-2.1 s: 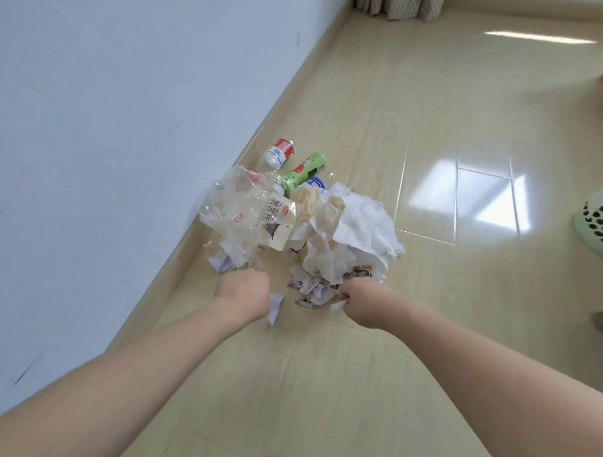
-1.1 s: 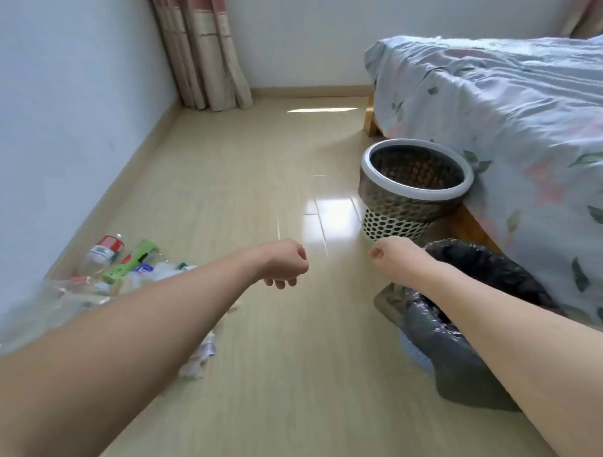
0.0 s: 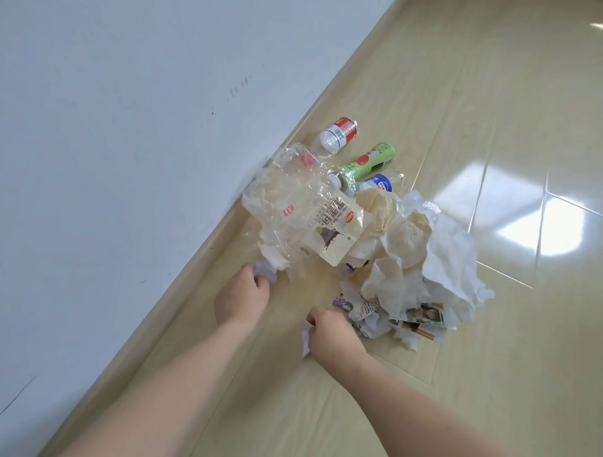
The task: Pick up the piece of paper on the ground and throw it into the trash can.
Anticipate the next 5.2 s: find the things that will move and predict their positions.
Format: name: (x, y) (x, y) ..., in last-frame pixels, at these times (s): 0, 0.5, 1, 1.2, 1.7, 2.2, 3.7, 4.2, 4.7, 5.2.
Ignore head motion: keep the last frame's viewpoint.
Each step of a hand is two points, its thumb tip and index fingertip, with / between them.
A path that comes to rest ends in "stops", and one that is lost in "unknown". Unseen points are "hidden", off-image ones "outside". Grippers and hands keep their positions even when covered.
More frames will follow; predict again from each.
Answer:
folded white paper scrap: (307, 339) (518, 406) outside hidden hidden hidden hidden hidden hidden hidden
crumpled bluish-white paper scrap: (265, 271) (421, 371) outside hidden hidden hidden hidden hidden hidden hidden
white tissue scrap: (275, 255) (275, 255) hidden hidden hidden (281, 296) outside hidden hidden hidden
printed paper scrap: (354, 328) (354, 328) (354, 328) (354, 328) (354, 328) (355, 328) outside hidden hidden hidden
crumpled printed paper scrap: hidden hidden hidden hidden hidden hidden hidden hidden (390, 333) (373, 323)
left hand: (258, 275)/(258, 279) (405, 358)/(412, 354) outside outside (350, 328)/(347, 328) (293, 319)/(289, 322) outside outside (308, 320)/(305, 305) (341, 298)/(336, 295)
right hand: (320, 330)/(310, 325) (514, 395)/(506, 393) outside outside (478, 387)/(452, 365) (381, 338)/(378, 336) outside outside (413, 345)/(402, 336) (371, 322)/(377, 326)

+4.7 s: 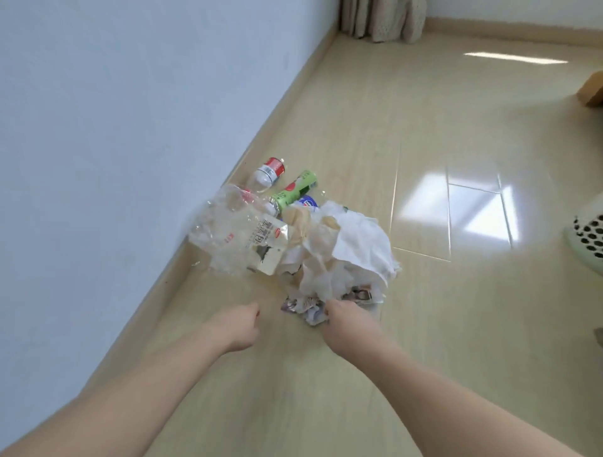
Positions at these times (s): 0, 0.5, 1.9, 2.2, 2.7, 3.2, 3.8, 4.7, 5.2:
purple printed paper scrap: (292, 305) (292, 305) outside hidden hidden hidden hidden hidden hidden
crumpled printed paper scrap: (315, 316) (310, 316) outside hidden hidden hidden hidden hidden hidden
small printed paper strip: hidden hidden hidden hidden (298, 318) (289, 314) (269, 311) outside hidden
thin white tissue scrap: hidden hidden hidden hidden hidden hidden (234, 363) (559, 272) outside
left hand: (253, 325)/(253, 315) (283, 302)/(280, 302) outside outside (267, 322)/(270, 326) (271, 303)/(266, 306) (230, 352)/(223, 356) (564, 259)/(571, 263) outside
right hand: (333, 321)/(326, 317) (307, 315)/(316, 318) outside outside (349, 314)/(343, 315) (299, 313)/(299, 304) (275, 317)/(275, 304) outside outside

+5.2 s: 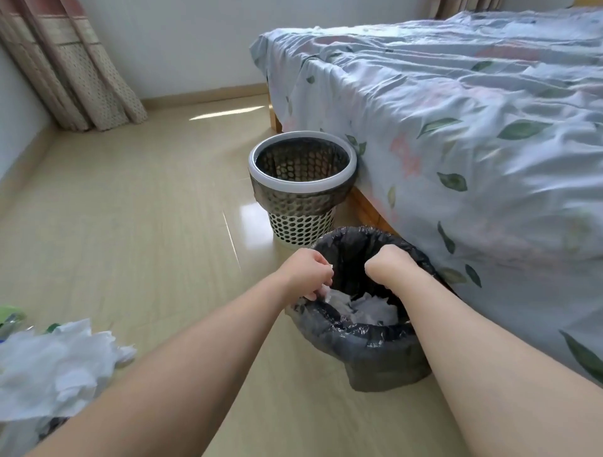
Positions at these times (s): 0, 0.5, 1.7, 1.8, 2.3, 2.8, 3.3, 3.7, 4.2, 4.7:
paper scrap with QR code: hidden hidden outside outside outside outside outside outside outside (19, 422)
left hand: (328, 272)/(332, 277) (51, 353)/(71, 352) outside outside outside outside outside outside outside outside
right hand: (376, 267)/(376, 269) (159, 296)/(155, 300) outside outside outside outside outside outside outside (58, 410)/(46, 424)

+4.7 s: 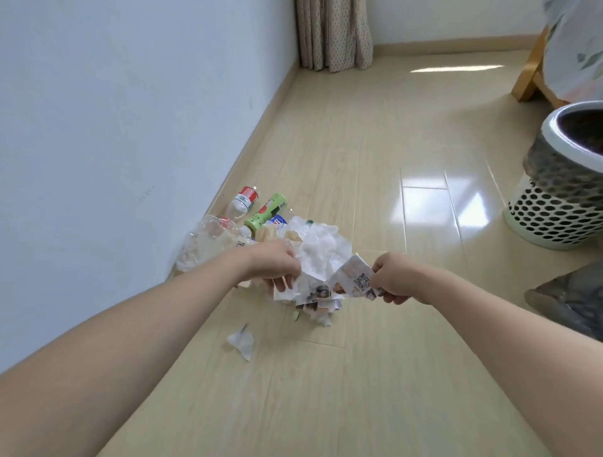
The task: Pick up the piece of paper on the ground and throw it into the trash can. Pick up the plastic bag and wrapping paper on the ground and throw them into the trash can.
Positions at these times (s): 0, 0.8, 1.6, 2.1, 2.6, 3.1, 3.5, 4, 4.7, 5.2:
torn triangular tissue scrap: (242, 343) (242, 343) (242, 343) (245, 338) (309, 342) (587, 274) outside hidden hidden hidden
clear plastic bag: (207, 243) (207, 243) (207, 243) (207, 243) (207, 243) (207, 243) (207, 243) (207, 243) (200, 240) (213, 284)
left hand: (294, 274)/(294, 282) outside (222, 319)/(228, 321) (237, 316)/(237, 317) (249, 325)/(246, 326) (540, 245)/(552, 246) outside (276, 224)/(284, 226) (231, 258)/(229, 236) (224, 240)/(227, 237)
right hand: (381, 283)/(373, 289) outside (267, 328)/(268, 325) (258, 341)/(259, 343) (316, 339)/(318, 342) outside outside (365, 231)/(361, 220) (318, 227)/(317, 217) (324, 223)/(317, 229)

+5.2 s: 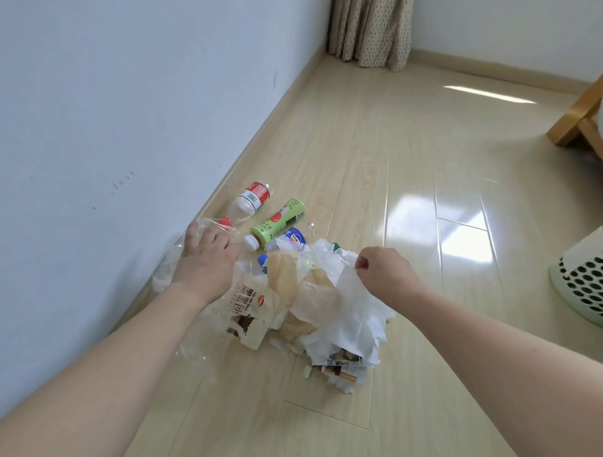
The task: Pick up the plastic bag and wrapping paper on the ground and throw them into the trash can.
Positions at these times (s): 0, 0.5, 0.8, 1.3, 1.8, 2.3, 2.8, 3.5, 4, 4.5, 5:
clear plastic bag: (203, 316) (235, 326) (413, 248) outside outside outside outside stops
large white paper sheet: (356, 306) (363, 304) (474, 282) outside outside outside stops
left hand: (229, 260)/(232, 255) (248, 213)/(236, 235) (390, 162)/(406, 181) outside outside outside outside outside outside outside (376, 269)/(380, 268)
right hand: (371, 263)/(359, 268) (401, 268)/(403, 278) (583, 258)/(562, 262) outside outside outside outside outside outside outside (491, 328)/(467, 303)

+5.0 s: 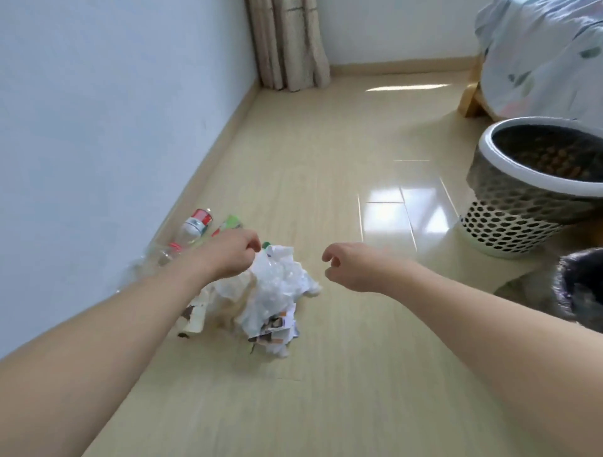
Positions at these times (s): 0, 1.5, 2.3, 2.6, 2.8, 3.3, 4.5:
cream printed snack wrapper: (193, 316) (153, 364) (177, 328) (454, 217) outside outside hidden
white paper strip: hidden (227, 271) (302, 271) (508, 259) outside outside hidden
left hand: (248, 247)/(260, 247) (161, 309)/(165, 309) (197, 295)/(200, 292) (422, 194)/(427, 162) outside outside (229, 282)/(234, 283)
right hand: (330, 267)/(323, 256) (229, 268)/(228, 277) (316, 265)/(313, 274) (529, 249)/(521, 256) outside outside (308, 278)/(305, 265)

